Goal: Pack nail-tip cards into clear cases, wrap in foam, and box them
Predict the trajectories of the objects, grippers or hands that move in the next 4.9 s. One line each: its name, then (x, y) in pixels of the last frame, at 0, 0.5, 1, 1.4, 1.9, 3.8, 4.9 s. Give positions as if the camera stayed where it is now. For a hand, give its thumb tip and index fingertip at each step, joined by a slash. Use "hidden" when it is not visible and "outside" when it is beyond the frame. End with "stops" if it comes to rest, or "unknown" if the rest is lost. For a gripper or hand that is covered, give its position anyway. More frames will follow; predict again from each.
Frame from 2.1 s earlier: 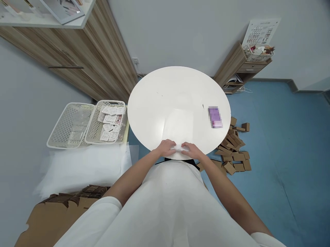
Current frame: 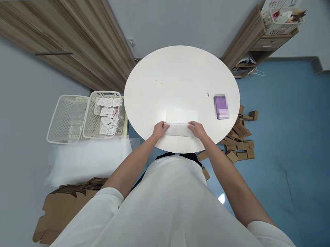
left hand: (168, 126)/(167, 126) (181, 139)/(185, 130) (182, 145)/(184, 129) (182, 145)/(185, 130) (181, 143)/(184, 129) (178, 130)/(174, 131) (182, 138)/(183, 132)
right hand: (190, 127)/(188, 124) (193, 131)/(200, 124) (195, 134)/(200, 130) (196, 133)/(201, 129) (190, 127)/(192, 126) (189, 134)/(185, 125) (186, 133)/(183, 126)

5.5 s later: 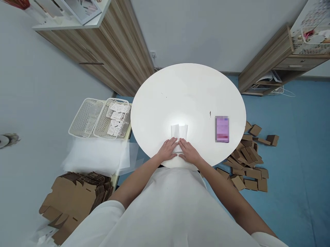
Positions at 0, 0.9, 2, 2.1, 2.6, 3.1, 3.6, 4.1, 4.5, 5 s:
white foam sheet wrapping a clear case: (179, 139) (178, 146) (179, 139) (178, 139) (158, 129) (139, 113) stops
left hand: (177, 154)/(179, 143) (175, 155)/(179, 148) (174, 142)/(169, 142) (174, 142)/(171, 142) (154, 132)/(153, 128) (137, 121)/(136, 116) (132, 126)/(131, 120) (130, 164)/(131, 156) (115, 187)/(116, 177) (89, 212)/(86, 203)
right hand: (180, 154)/(177, 142) (181, 155)/(178, 146) (183, 146)/(183, 140) (182, 147)/(183, 141) (160, 136)/(163, 129) (140, 118)/(144, 113) (142, 121)/(145, 115) (153, 145)/(153, 143) (142, 156)/(143, 154) (112, 185)/(114, 178)

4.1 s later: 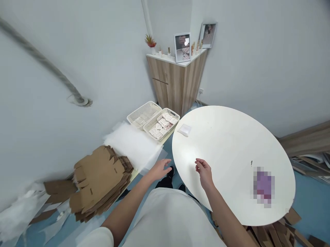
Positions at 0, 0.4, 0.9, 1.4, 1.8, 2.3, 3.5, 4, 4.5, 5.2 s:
brown cardboard mailer box: (97, 176) (97, 176) (97, 176) (97, 176) (101, 175) (97, 174) (100, 169) (139, 153) (200, 163) (213, 169)
left hand: (172, 168)/(172, 161) (152, 181)/(152, 173) (115, 191)/(113, 182) (106, 194)/(106, 190) (107, 192)/(106, 188) (105, 191)/(107, 187) (99, 195)/(98, 183) (113, 169)/(118, 163) (174, 167)/(175, 162) (195, 167)/(192, 157)
right hand: (198, 162)/(197, 161) (185, 167)/(184, 165) (145, 178)/(146, 173) (122, 179)/(122, 169) (125, 169)/(124, 164) (120, 164)/(121, 162) (121, 165)/(125, 157) (161, 165)/(165, 158) (227, 186)/(222, 181) (234, 195)/(233, 185)

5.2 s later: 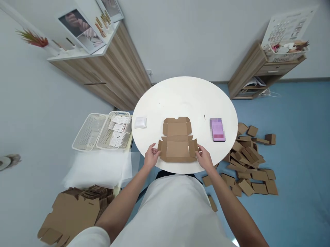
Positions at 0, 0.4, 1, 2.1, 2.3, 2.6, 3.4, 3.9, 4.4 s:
brown cardboard mailer box: (177, 141) (178, 136) (177, 135) (173, 145) (174, 146) (174, 145) (171, 147) (170, 148) (170, 149)
left hand: (160, 151)/(156, 143) (163, 149)/(160, 140) (168, 157)/(171, 152) (168, 160)/(172, 143) (168, 160)/(171, 144) (158, 158)/(151, 146) (161, 158)/(159, 152) (158, 155)/(157, 154) (157, 158)/(156, 153)
right hand: (197, 152)/(196, 144) (197, 154)/(204, 144) (195, 133)/(202, 127) (183, 156)/(186, 139) (182, 161)/(180, 144) (182, 161)/(180, 144) (175, 163)/(175, 146) (172, 171)/(173, 150) (173, 171)/(173, 150)

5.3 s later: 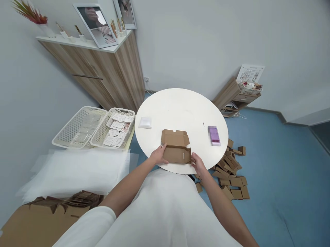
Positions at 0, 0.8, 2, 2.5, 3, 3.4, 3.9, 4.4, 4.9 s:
white foam sheet wrapping a clear case: (145, 123) (145, 123) (145, 123) (145, 123) (145, 123) (146, 122) (149, 125) (180, 131) (188, 142)
brown cardboard mailer box: (176, 148) (179, 146) (186, 135) stops
left hand: (169, 164)/(167, 144) (174, 165)/(169, 147) (181, 151)/(174, 144) (173, 151)/(167, 142) (142, 129)/(137, 128) (142, 125)/(142, 124) (145, 128)/(144, 127) (175, 138)/(173, 133) (183, 150)/(182, 146)

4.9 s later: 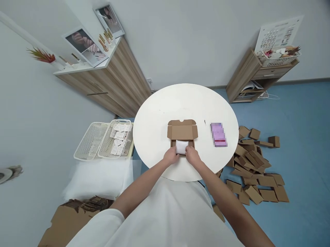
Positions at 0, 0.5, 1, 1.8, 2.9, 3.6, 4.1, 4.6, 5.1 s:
brown cardboard mailer box: (182, 137) (182, 137) (182, 137) (181, 137) (181, 147) stops
left hand: (178, 156)/(179, 150) (178, 156)/(178, 147) (167, 135)/(164, 135) (161, 132)/(172, 134) (171, 147)/(171, 142) (169, 158)/(168, 148) (171, 157)/(168, 146) (169, 147)/(169, 149) (169, 148)/(167, 140)
right hand: (188, 153)/(186, 152) (187, 154)/(186, 152) (197, 136)/(202, 132) (200, 130)/(191, 131) (190, 147)/(191, 141) (191, 157)/(193, 149) (189, 155)/(190, 145) (192, 142)/(190, 146) (191, 144)/(189, 146)

